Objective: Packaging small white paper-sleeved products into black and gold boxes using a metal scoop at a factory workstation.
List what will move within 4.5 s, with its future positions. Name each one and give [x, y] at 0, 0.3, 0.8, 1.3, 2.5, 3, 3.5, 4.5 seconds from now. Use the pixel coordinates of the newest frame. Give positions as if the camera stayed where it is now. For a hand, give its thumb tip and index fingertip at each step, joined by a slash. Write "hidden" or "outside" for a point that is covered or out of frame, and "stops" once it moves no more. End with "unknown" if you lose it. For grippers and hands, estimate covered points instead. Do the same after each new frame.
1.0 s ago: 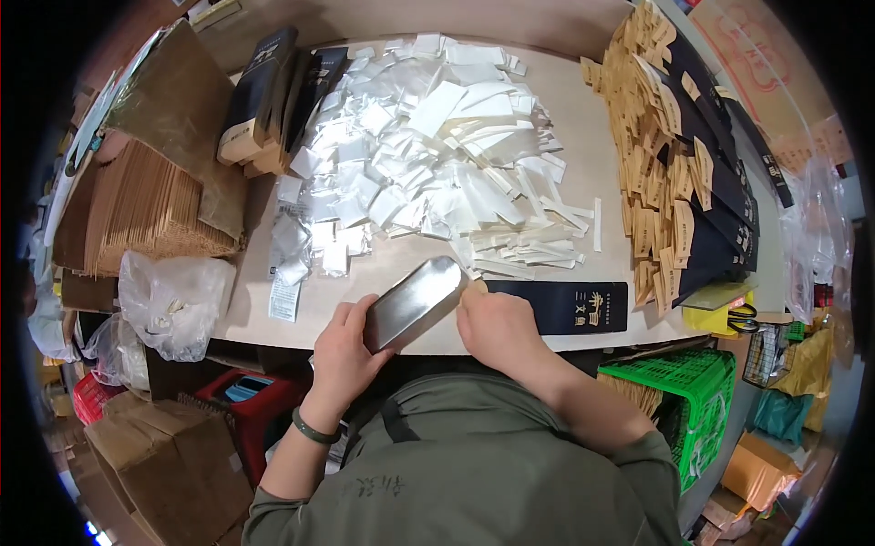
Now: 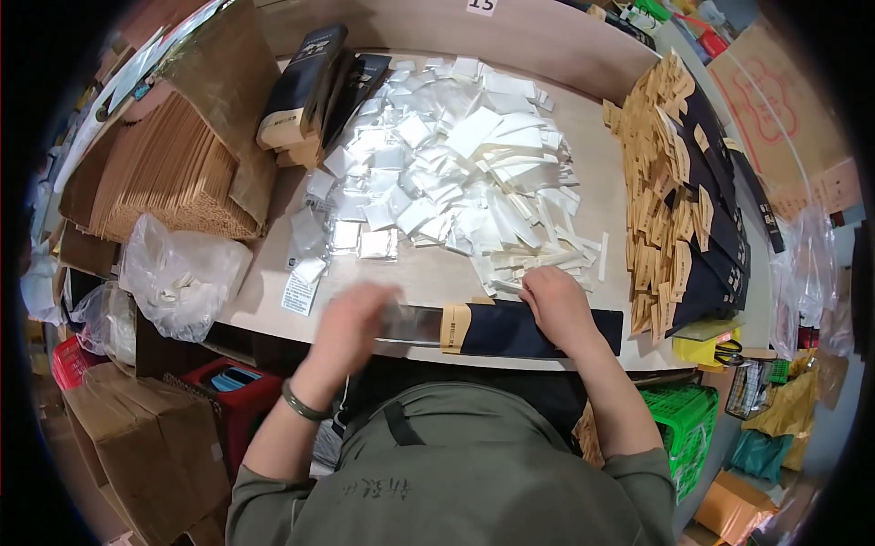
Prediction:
metal scoop: [414, 325] [414, 325] [414, 325] [414, 325] [402, 335] [499, 331] [422, 328] [401, 331]
black and gold paper sleeve: [525, 330] [525, 330] [525, 330] [525, 330] [552, 360] hidden hidden hidden
black and gold paper sleeve: hidden hidden hidden hidden [579, 330] [579, 330] [563, 324] [524, 333]
white paper-sleeved items: hidden hidden [529, 226] [391, 327] hidden hidden hidden hidden
left hand: [377, 310]/[388, 291] [327, 286]/[333, 262] [183, 181]/[180, 177] [146, 189]/[149, 184] [401, 351]/[399, 302] [470, 385]/[477, 345] [397, 366]/[394, 315] [328, 277]/[314, 265]
right hand: [524, 295]/[531, 291] [530, 294]/[534, 292] [529, 233]/[534, 232] [407, 325]/[414, 322] [452, 369]/[437, 339] [510, 352]/[519, 323] [474, 317]/[485, 325] [507, 231]/[517, 228]

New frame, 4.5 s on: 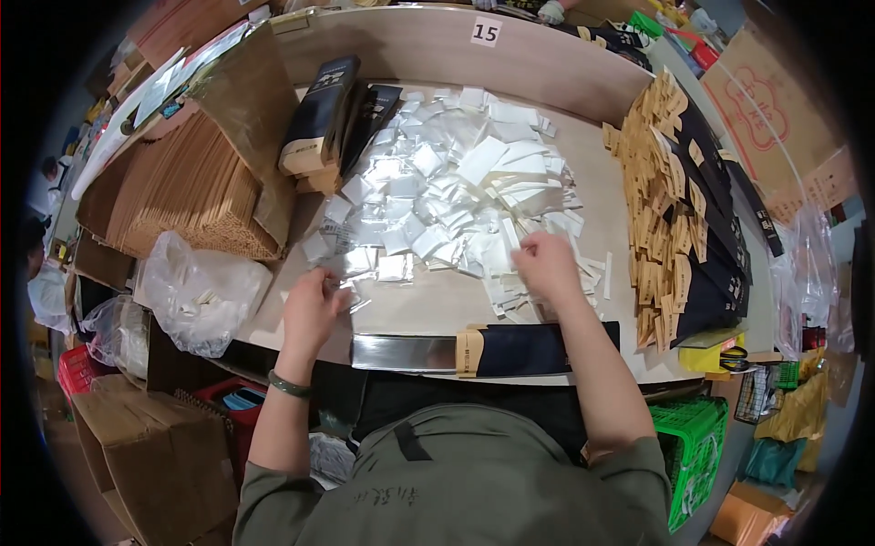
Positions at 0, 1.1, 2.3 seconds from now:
metal scoop: [417, 352] [417, 352] [397, 334]
black and gold paper sleeve: [533, 349] [533, 349] [548, 374]
white paper-sleeved items: [517, 242] [405, 355] hidden
left hand: [344, 299]/[331, 287] [208, 192]/[205, 196] [450, 367]/[442, 333]
right hand: [514, 254]/[523, 250] [426, 356]/[429, 350] [466, 375]/[464, 349]

